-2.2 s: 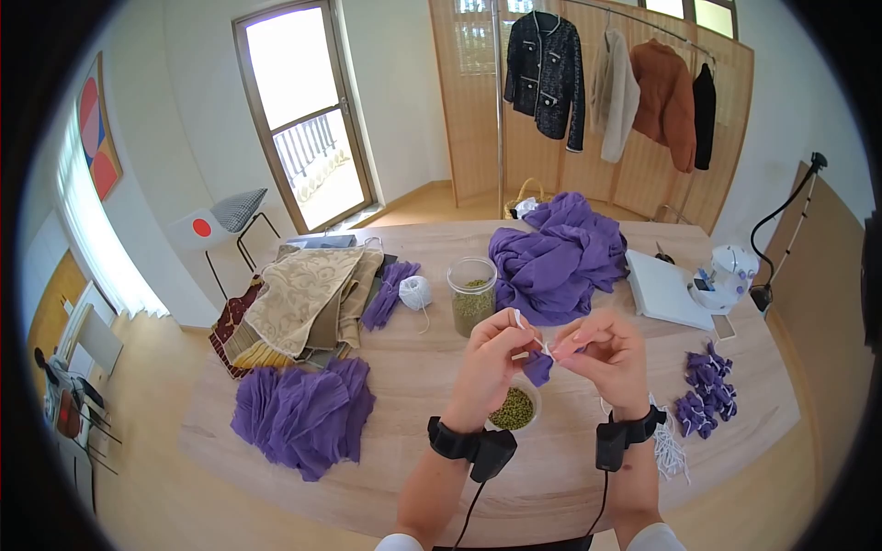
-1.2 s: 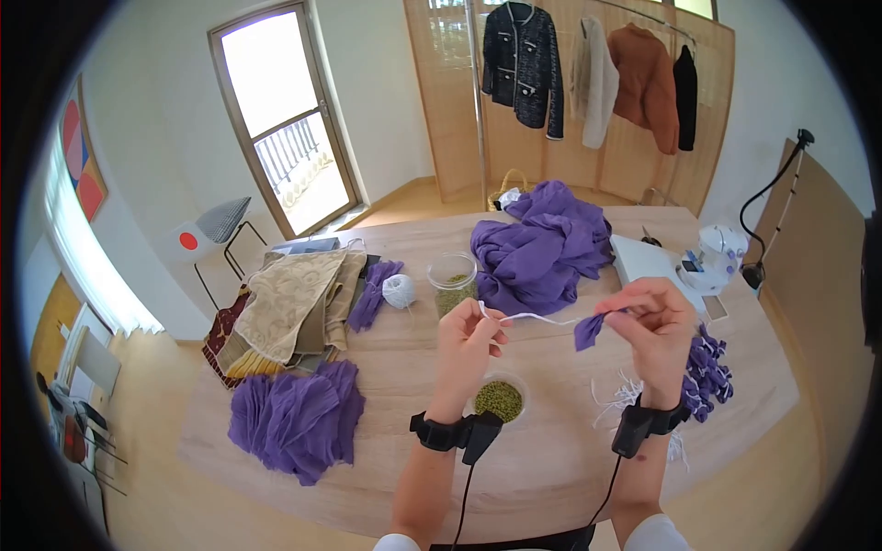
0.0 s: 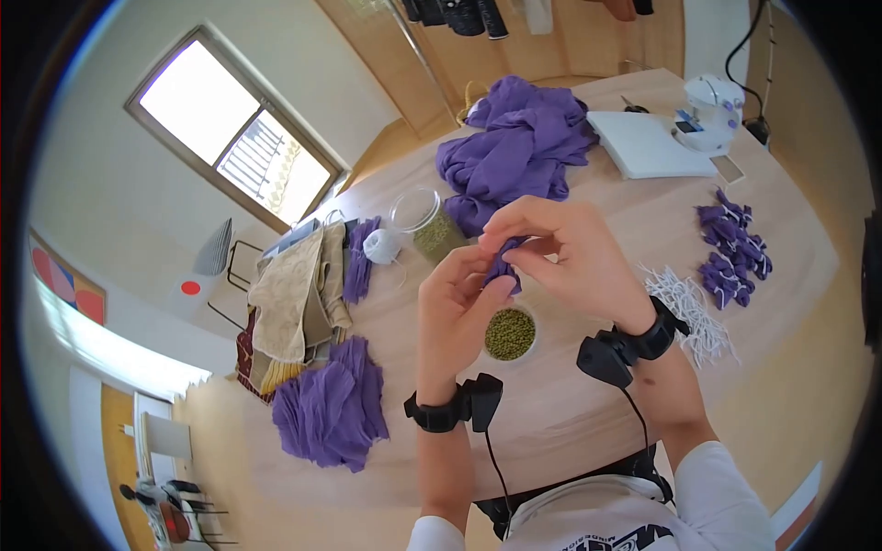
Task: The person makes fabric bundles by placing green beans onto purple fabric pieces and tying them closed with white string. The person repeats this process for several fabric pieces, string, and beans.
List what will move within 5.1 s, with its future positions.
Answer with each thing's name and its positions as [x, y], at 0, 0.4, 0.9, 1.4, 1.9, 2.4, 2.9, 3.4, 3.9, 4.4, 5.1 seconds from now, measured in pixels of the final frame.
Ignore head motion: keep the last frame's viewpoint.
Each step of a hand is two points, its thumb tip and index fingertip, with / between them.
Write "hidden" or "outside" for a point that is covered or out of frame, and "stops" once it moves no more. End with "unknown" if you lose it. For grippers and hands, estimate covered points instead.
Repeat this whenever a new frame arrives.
small purple fabric piece: [504, 267] [473, 259] [475, 285] [473, 318] [480, 309] [482, 307] [477, 294] [473, 274] [532, 277] [494, 334] [486, 331]
left hand: [504, 278]/[495, 248] [476, 276]/[473, 264] [466, 294]/[466, 284] [469, 303]/[469, 295] [476, 305]/[474, 289] [480, 304]/[480, 284] [466, 286]/[466, 284] [460, 284]/[463, 282] [487, 279]/[490, 277] [478, 312]/[489, 314] [477, 323]/[476, 313]
right hand: [514, 257]/[494, 229] [487, 287]/[480, 259] [498, 290]/[498, 283] [477, 302]/[481, 287] [475, 286]/[476, 280] [469, 284]/[473, 279] [486, 268]/[490, 242] [478, 253]/[495, 248] [528, 265]/[545, 261] [512, 320]/[508, 321] [521, 310]/[519, 301]

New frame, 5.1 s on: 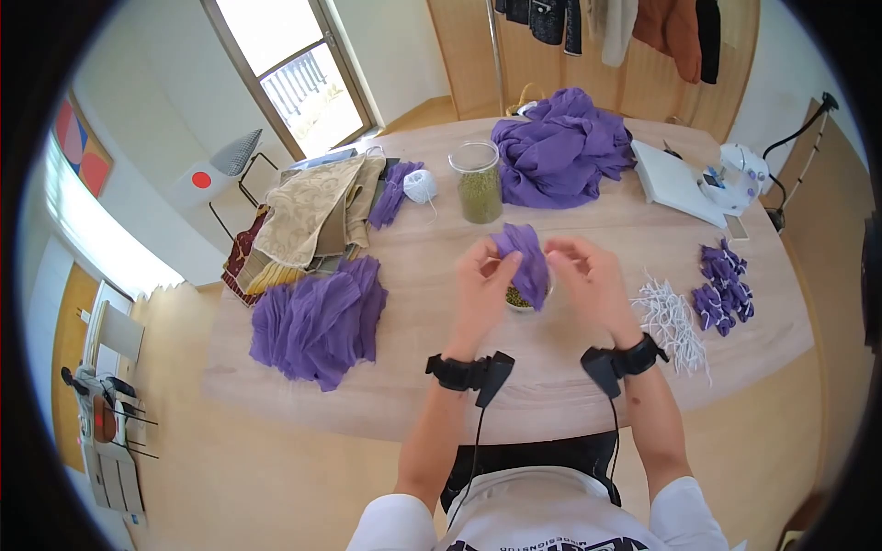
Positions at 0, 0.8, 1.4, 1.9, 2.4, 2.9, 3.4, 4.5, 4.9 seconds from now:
small purple fabric piece: [525, 262] [453, 269] [452, 268] [406, 268] [331, 298] hidden hidden hidden hidden
small purple fabric piece: hidden hidden hidden hidden hidden hidden [716, 289] [682, 225] [574, 201]
short white string: hidden hidden hidden hidden hidden hidden hidden [678, 234] [572, 211]
left hand: [514, 257]/[515, 249] [443, 260]/[446, 248] [445, 261]/[448, 249] [396, 260]/[401, 258] [319, 269]/[305, 267] [402, 186]/[403, 183] [438, 186]/[437, 187] [522, 204]/[521, 199] [576, 224]/[563, 209]
right hand: [559, 253]/[555, 249] [592, 253]/[596, 255] [585, 259]/[588, 257] [576, 248]/[580, 243] [530, 264]/[527, 257] [660, 199]/[656, 190] [724, 288]/[724, 282] [688, 219]/[693, 221] [583, 194]/[591, 196]

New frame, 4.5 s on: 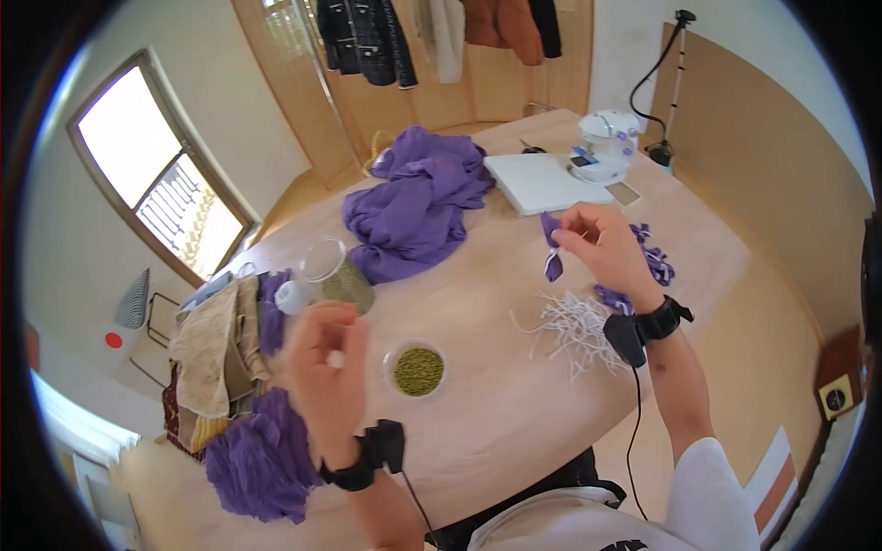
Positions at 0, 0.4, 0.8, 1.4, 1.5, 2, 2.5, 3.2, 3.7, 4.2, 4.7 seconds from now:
small purple fabric piece: [553, 248] [409, 299] [380, 300] [384, 302] [387, 302] [381, 312] [376, 316] [371, 315] [369, 315] [377, 314] [376, 319]
short white string: [551, 259] [411, 312] [381, 306] [387, 307] [388, 308] [385, 318] [380, 329] stops
left hand: [359, 325]/[355, 320] [422, 320]/[403, 310] [392, 318]/[371, 312] [394, 322]/[376, 311] [386, 321]/[374, 310] [381, 327]/[373, 318] [377, 337]/[371, 325] stops
right hand: [557, 238]/[564, 236] [412, 292]/[424, 288] [405, 310]/[394, 294] [404, 311]/[395, 295] [405, 311]/[395, 294] [402, 322]/[391, 306] [398, 331]/[387, 317] [393, 338]/[380, 322] [391, 338]/[379, 321] [393, 342]/[386, 323] [392, 337]/[392, 324]

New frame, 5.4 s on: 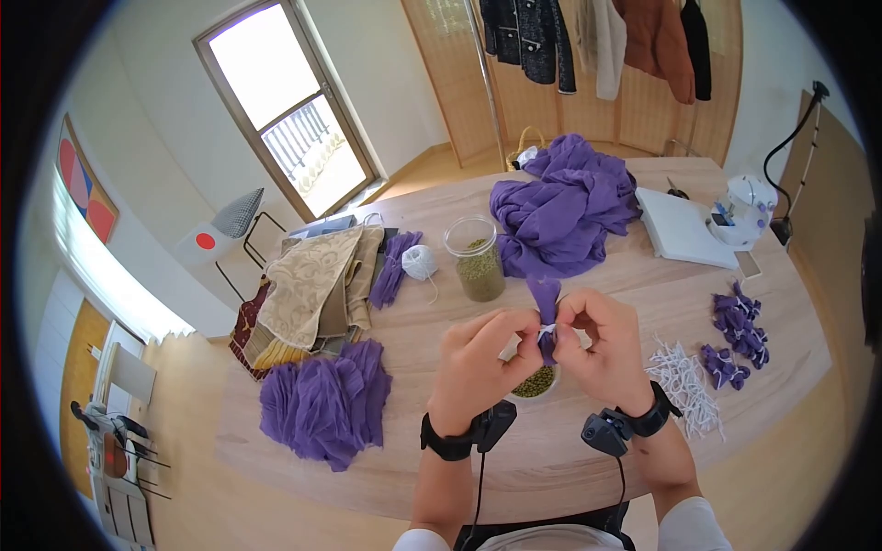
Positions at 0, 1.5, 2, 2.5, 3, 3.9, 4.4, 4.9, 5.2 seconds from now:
small purple fabric piece: [547, 320] [573, 297] [562, 295] [543, 303] [483, 270] [515, 278] [544, 287] [535, 328] [534, 335]
short white string: [547, 331] [562, 316] [546, 301] [543, 305] [676, 258] hidden hidden hidden hidden
left hand: [533, 336]/[534, 323] [547, 311]/[543, 304] [533, 307]/[526, 298] [538, 311]/[528, 300] [466, 284]/[461, 281] [493, 291]/[491, 284] [534, 312]/[532, 288] [522, 334]/[519, 326] [522, 346]/[510, 337]
right hand: [553, 336]/[562, 325] [581, 285]/[577, 283] [579, 282]/[563, 278] [570, 307]/[564, 296] [682, 257]/[679, 250] [684, 353]/[690, 322] [552, 298]/[556, 295] [548, 321]/[552, 319] [551, 328]/[551, 322]

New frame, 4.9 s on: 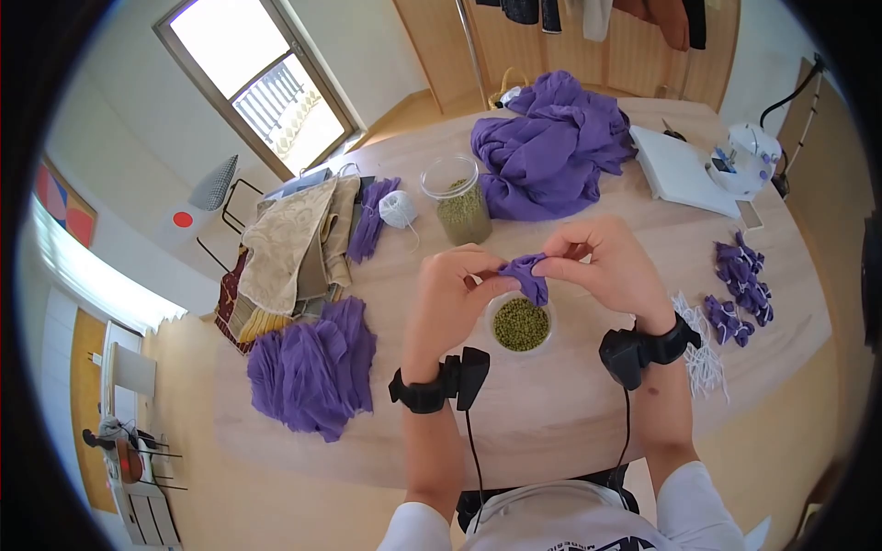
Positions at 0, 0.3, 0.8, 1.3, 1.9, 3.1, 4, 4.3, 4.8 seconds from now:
small purple fabric piece: [526, 275] [525, 283] [514, 290] [515, 308] [516, 307] [514, 271] [514, 236] [524, 250] [508, 234]
left hand: [512, 284]/[508, 274] [513, 296]/[499, 286] [504, 313]/[488, 297] [499, 326]/[497, 311] [499, 328]/[500, 304] [522, 287]/[512, 276] [491, 238]/[495, 240] [508, 245]/[513, 240] [485, 236]/[495, 229]
right hand: [541, 268]/[545, 265] [544, 276]/[544, 268] [543, 291]/[537, 281] [530, 270]/[542, 258] [523, 258]/[526, 251] [517, 263]/[516, 230] [529, 231]/[550, 240] [524, 243]/[545, 250] [533, 224]/[551, 221]

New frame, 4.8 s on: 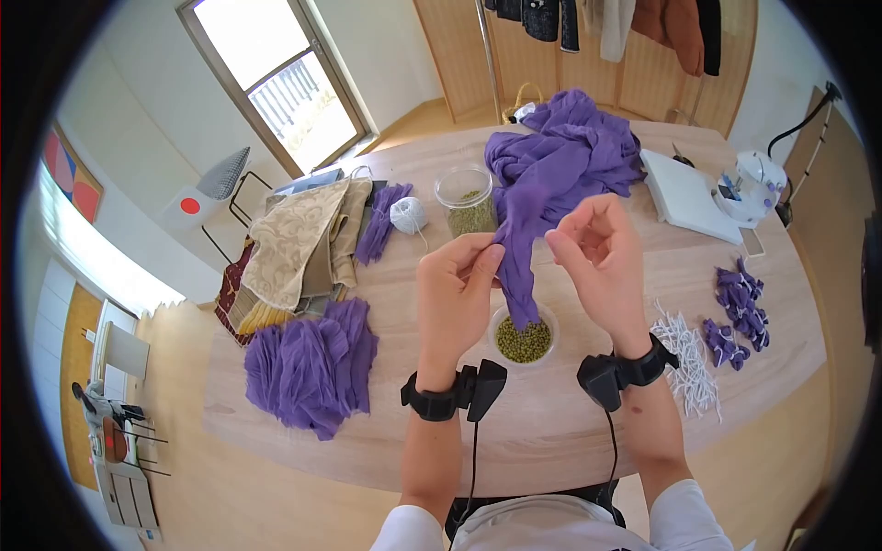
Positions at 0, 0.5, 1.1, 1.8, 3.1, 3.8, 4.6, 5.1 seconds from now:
small purple fabric piece: [521, 247] [526, 259] [513, 260] [316, 318] hidden hidden hidden hidden
tied purple fabric bundle: hidden hidden hidden hidden [740, 330] [738, 285] [528, 239] [524, 238]
left hand: [499, 247]/[508, 241] [507, 251]/[514, 254] [468, 231]/[482, 240] [289, 308]/[283, 311] [386, 229]/[400, 240] [426, 233]/[429, 242] [527, 268]/[518, 255] [511, 260]/[507, 254]
right hand: [546, 239]/[564, 237] [524, 267]/[529, 256] [544, 240]/[544, 226] [575, 228]/[573, 200] [742, 335]/[743, 327] [739, 304]/[739, 295] [547, 269]/[555, 238] [540, 270]/[539, 241]

